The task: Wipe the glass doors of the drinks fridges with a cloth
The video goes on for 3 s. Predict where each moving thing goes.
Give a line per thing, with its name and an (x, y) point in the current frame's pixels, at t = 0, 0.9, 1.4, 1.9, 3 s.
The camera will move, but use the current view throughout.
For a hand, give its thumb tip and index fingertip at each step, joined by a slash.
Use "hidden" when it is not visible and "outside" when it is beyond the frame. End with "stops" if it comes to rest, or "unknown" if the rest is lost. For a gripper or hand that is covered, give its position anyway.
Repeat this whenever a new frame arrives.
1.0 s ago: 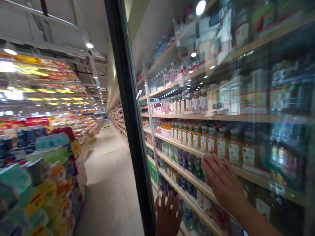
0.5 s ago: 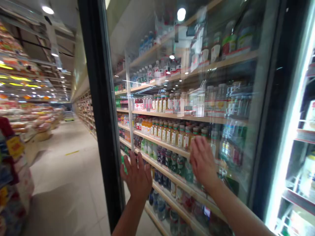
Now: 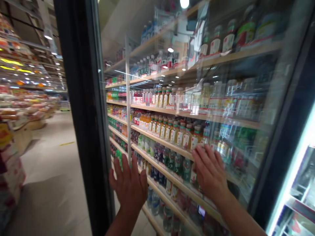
white patterned cloth: hidden hidden (220, 87) hidden (227, 25)
left hand: (142, 169)/(134, 157) (143, 164)/(136, 152) (155, 68)/(146, 40) (171, 46)/(170, 15) (175, 63)/(174, 40)
right hand: (207, 158)/(206, 146) (203, 134)/(197, 121) (219, 96)/(215, 77) unknown

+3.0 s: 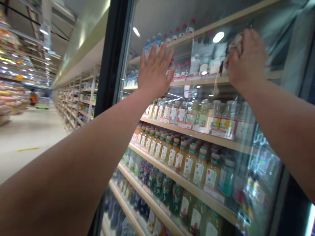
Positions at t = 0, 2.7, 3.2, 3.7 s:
white patterned cloth: (236, 47) (219, 91) hidden hidden
right hand: (224, 57)/(236, 35) (215, 87)/(212, 81) unknown

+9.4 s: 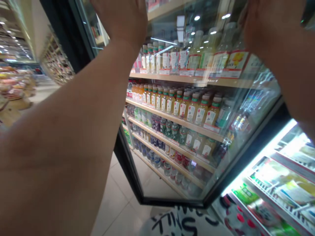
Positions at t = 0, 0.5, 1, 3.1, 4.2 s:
white patterned cloth: hidden (215, 7) (182, 22) (194, 24) (167, 59)
left hand: outside outside outside (135, 32)/outside (161, 86)/(164, 66)

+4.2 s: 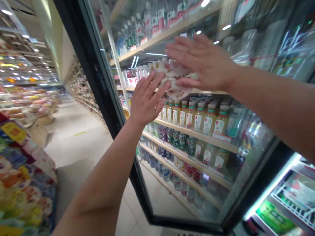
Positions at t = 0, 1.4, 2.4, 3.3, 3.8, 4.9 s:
white patterned cloth: (170, 77) (141, 77) (156, 79) (145, 75) (165, 88) (162, 68)
left hand: (166, 101)/(168, 83) (150, 92)/(151, 69) (155, 94)/(164, 73) (156, 96)/(160, 72) (160, 99)/(171, 80) (171, 93)/(178, 68)
right hand: (178, 81)/(163, 54) (194, 63)/(178, 45) (196, 63)/(178, 47) (194, 63)/(178, 46) (197, 60)/(179, 46) (197, 57)/(181, 44)

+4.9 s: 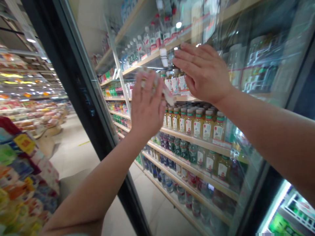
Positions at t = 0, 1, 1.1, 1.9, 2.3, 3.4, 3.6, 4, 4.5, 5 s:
white patterned cloth: (155, 84) (134, 63) (145, 71) (181, 90) (178, 88) (237, 69) (231, 71) (216, 76) (199, 82) (192, 72)
left hand: (164, 104)/(168, 83) (149, 86)/(148, 60) (158, 95)/(161, 70) (174, 98)/(167, 58) (145, 78)/(135, 49) (144, 81)/(142, 53) (144, 80)/(142, 53) (144, 80)/(140, 53) (146, 83)/(141, 51) (148, 85)/(140, 51)
right hand: (184, 73)/(170, 64) (185, 74)/(171, 64) (185, 74)/(170, 64) (176, 101)/(163, 70) (184, 85)/(170, 81) (233, 88)/(228, 59) unknown

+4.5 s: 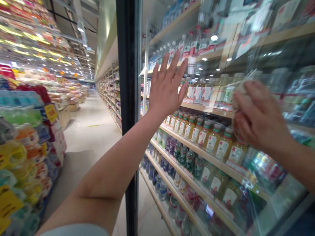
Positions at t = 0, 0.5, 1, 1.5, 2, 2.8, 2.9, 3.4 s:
white patterned cloth: (245, 97) (241, 86) (233, 86) (207, 101) (218, 72) (222, 68) (214, 83) (236, 66)
right hand: (243, 110)/(244, 83) (233, 103)/(227, 80) (223, 102)/(218, 80) (199, 111)/(185, 97) (212, 88)/(202, 69) (210, 87)/(203, 67) (202, 94)/(191, 77) (219, 88)/(214, 65)

